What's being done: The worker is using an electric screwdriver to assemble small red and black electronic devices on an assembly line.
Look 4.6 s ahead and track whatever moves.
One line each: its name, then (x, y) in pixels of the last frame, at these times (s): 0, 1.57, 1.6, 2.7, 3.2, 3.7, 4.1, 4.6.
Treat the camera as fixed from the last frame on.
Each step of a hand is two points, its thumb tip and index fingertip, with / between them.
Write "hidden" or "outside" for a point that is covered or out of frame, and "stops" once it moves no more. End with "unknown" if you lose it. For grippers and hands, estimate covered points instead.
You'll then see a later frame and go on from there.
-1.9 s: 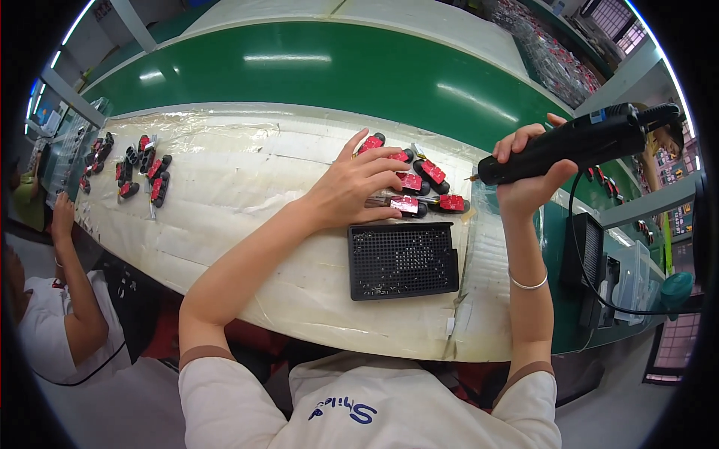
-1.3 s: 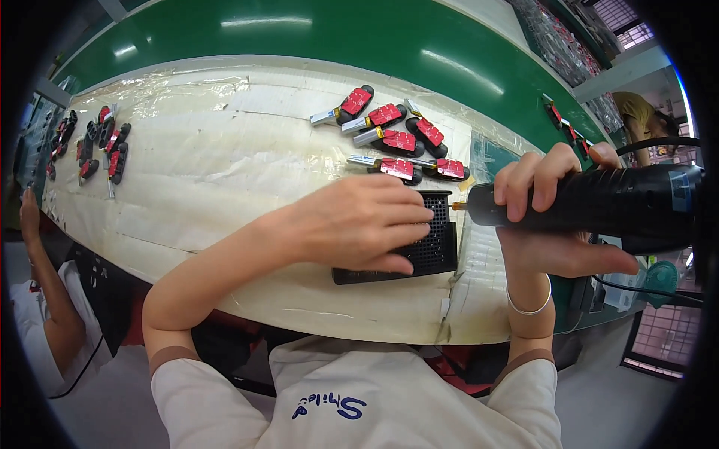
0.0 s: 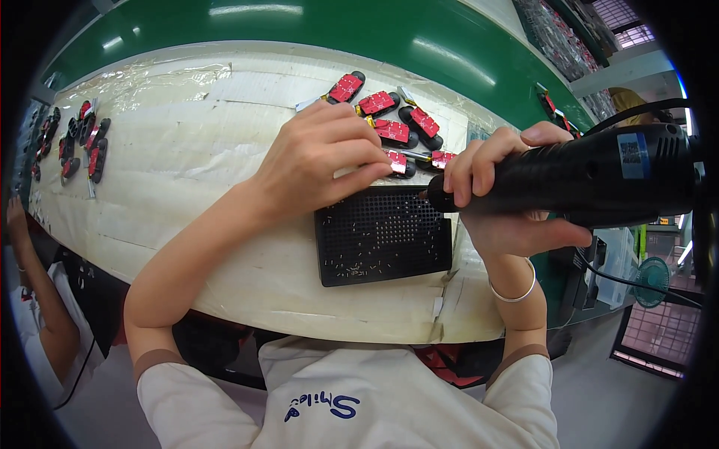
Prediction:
black electric screwdriver: (562, 177) (548, 172) (551, 183) (519, 148) (532, 171) (549, 187) (550, 199) (517, 156)
red and black device: (395, 164) (394, 175) (395, 174) (388, 173) (385, 171) (219, 158) stops
red and black device: (393, 132) (393, 132) (393, 132) (393, 132) (393, 132) (397, 135) (399, 172) (393, 172)
left hand: (376, 171)/(380, 160) (373, 186)/(371, 173) (374, 186)/(370, 174) (375, 189)/(371, 175) (370, 179)/(369, 165) (369, 155)/(383, 136) (375, 183)/(371, 173) (378, 186)/(366, 174)
right hand: (595, 277)/(528, 126) (611, 274)/(547, 106) (615, 292)/(563, 121) (590, 261)/(487, 89) (607, 297)/(532, 99) (590, 297)/(523, 138) (620, 319)/(574, 132) (588, 261)/(490, 95)

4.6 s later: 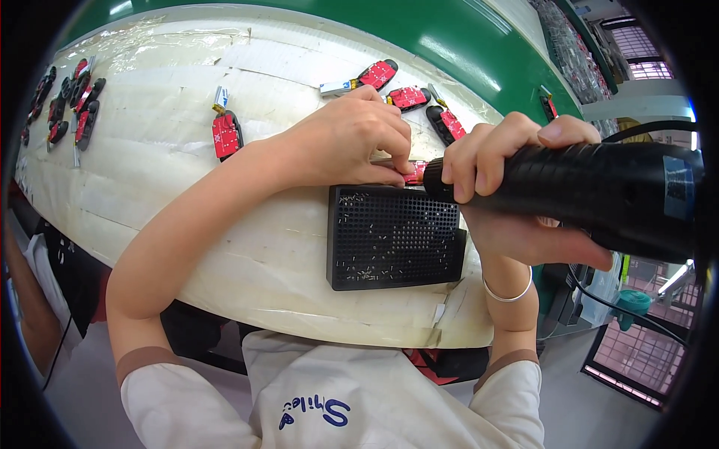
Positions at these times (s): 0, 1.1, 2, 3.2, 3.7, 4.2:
black electric screwdriver: (562, 189) (551, 250) (572, 170) (564, 228) (572, 247) (563, 199)
red and black device: (409, 99) (409, 99) (409, 99) (409, 101) (414, 169) (416, 173)
left hand: (395, 185)/(386, 171) (395, 184)/(391, 170) (396, 184)/(392, 171) (378, 140)/(399, 123) (383, 189)/(411, 169) (384, 189)/(407, 176)
right hand: (601, 294)/(554, 126) (581, 363)/(564, 207) (602, 272)/(565, 114) (606, 324)/(556, 181) (606, 360)/(600, 198) (599, 307)/(565, 149)

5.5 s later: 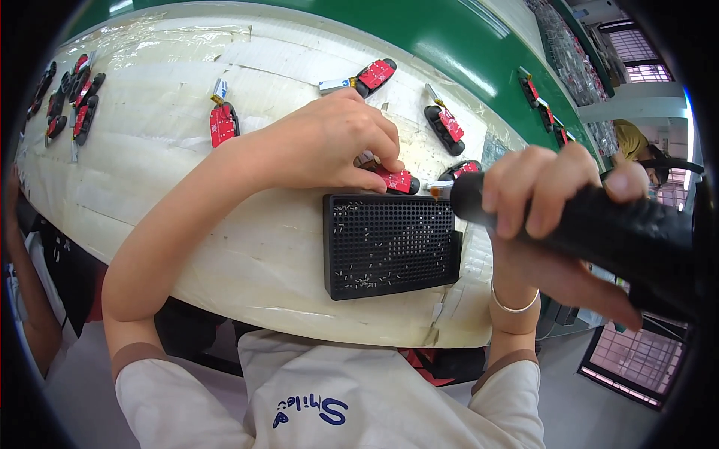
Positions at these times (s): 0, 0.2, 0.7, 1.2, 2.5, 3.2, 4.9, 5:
black electric screwdriver: (575, 224) (565, 179) (568, 191) (573, 238) (570, 161) (548, 131) (564, 248) (563, 248)
red and black device: (395, 181) (394, 180) (393, 177) (407, 185) (400, 176) (319, 164) hidden hidden
red and black device: (374, 76) (374, 76) (374, 76) (374, 76) (374, 76) (374, 76) (405, 179) (405, 180)
left hand: (376, 189)/(385, 172) (372, 189)/(383, 173) (380, 190)/(390, 173) (380, 216)/(383, 207) (381, 184)/(389, 167) (371, 120)/(374, 85) (370, 165)/(411, 162) (369, 166)/(409, 164)
right hand: (616, 354)/(627, 181) (603, 292)/(567, 123) (616, 303)/(596, 127) (608, 340)/(588, 194) (604, 269)/(537, 110) (545, 188)/(494, 103) (597, 356)/(596, 208) (594, 355)/(592, 207)

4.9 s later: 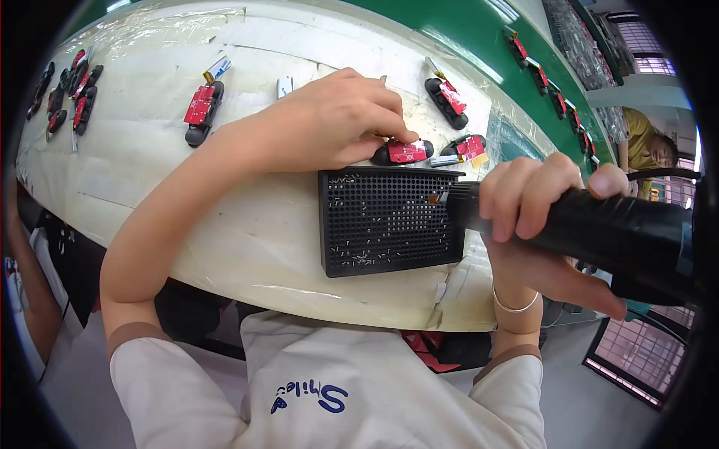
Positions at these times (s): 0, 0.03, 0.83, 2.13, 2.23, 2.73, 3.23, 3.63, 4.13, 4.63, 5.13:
black electric screwdriver: (575, 224) (573, 224) (584, 231) (552, 151) (560, 152) (554, 128) (558, 143) (552, 122) (552, 120) (528, 74) (540, 117)
left hand: (369, 139)/(411, 136) (368, 141)/(410, 138) (375, 161)/(403, 144) (382, 164)/(393, 146) (383, 163)/(394, 147) (382, 164)/(390, 148) (381, 163)/(391, 147) (381, 164)/(391, 148) (381, 164)/(391, 148) (383, 164)/(394, 147) (386, 166)/(398, 151)
right hand: (607, 346)/(609, 179) (605, 344)/(604, 178) (612, 371)/(644, 191) (622, 283)/(574, 76) (623, 282)/(575, 76) (631, 261)/(558, 60) (629, 275)/(574, 68) (638, 245)/(550, 53) (644, 233)/(551, 49) (649, 176)/(505, 17) (642, 236)/(526, 53)

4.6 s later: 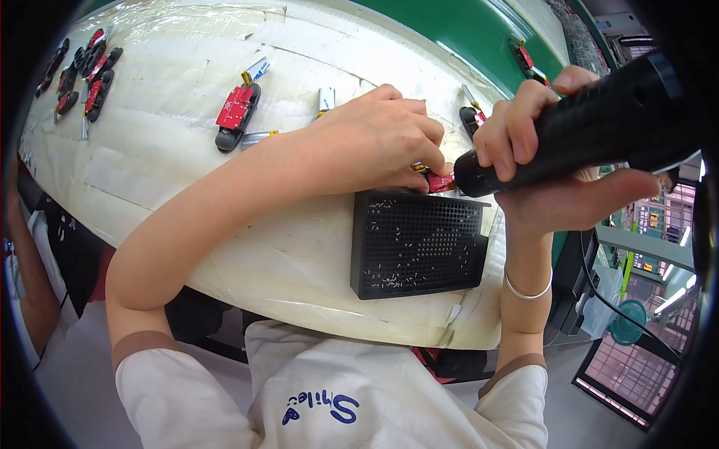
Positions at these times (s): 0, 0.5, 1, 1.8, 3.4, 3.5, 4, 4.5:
black electric screwdriver: (573, 132) (578, 175) (600, 262) (600, 273) (583, 267) (584, 269) (589, 221) (583, 224)
red and black device: (440, 180) (440, 182) (442, 180) (446, 185) (359, 115) stops
red and black device: (473, 121) (473, 121) (473, 121) (473, 121) (473, 151) (458, 177) (453, 181) (453, 182)
left hand: (415, 188)/(427, 172) (418, 190)/(431, 176) (412, 186)/(442, 171) (409, 184)/(441, 170) (452, 138)/(458, 129) (432, 175)/(435, 159) (429, 189)/(431, 170) (428, 189)/(430, 170)
right hand: (657, 231)/(564, 78) (644, 282)/(578, 118) (617, 383)/(646, 236) (613, 389)/(645, 248) (601, 369)/(597, 234) (597, 378)/(603, 241) (612, 327)/(615, 179) (601, 339)/(608, 183)

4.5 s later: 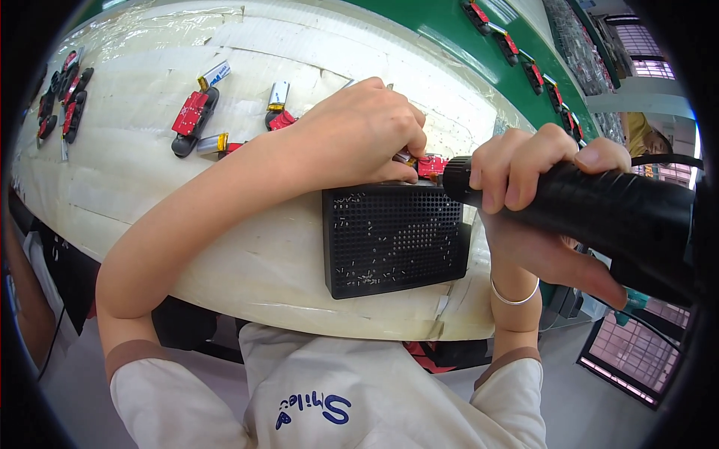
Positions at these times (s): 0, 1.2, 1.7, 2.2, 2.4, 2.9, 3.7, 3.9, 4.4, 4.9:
black electric screwdriver: (573, 204) (587, 187) (589, 175) (601, 268) (591, 259) (601, 248) (585, 246) (581, 252) (578, 259) (577, 234)
black perforated screw tray: (395, 239) (395, 239) (395, 239) (395, 239) (390, 237) (387, 236) (383, 256) stops
red and black device: hidden hidden hidden (486, 180) (474, 165) (435, 123) (430, 179) (434, 187) stops
left hand: (404, 177)/(405, 157) (407, 178)/(412, 163) (409, 178)/(416, 162) (473, 188)/(493, 176) (470, 183)/(467, 173) (420, 169)/(419, 153) (395, 179)/(423, 168) (399, 192)/(424, 180) (398, 189)/(422, 177) (404, 192)/(419, 178)
right hand: (600, 331)/(599, 156) (625, 309)/(623, 142) (626, 284)/(606, 122) (621, 373)/(638, 237) (612, 358)/(611, 222) (621, 370)/(646, 229) (619, 351)/(607, 206) (615, 358)/(601, 215) (593, 368)/(592, 224) (596, 369)/(614, 196)

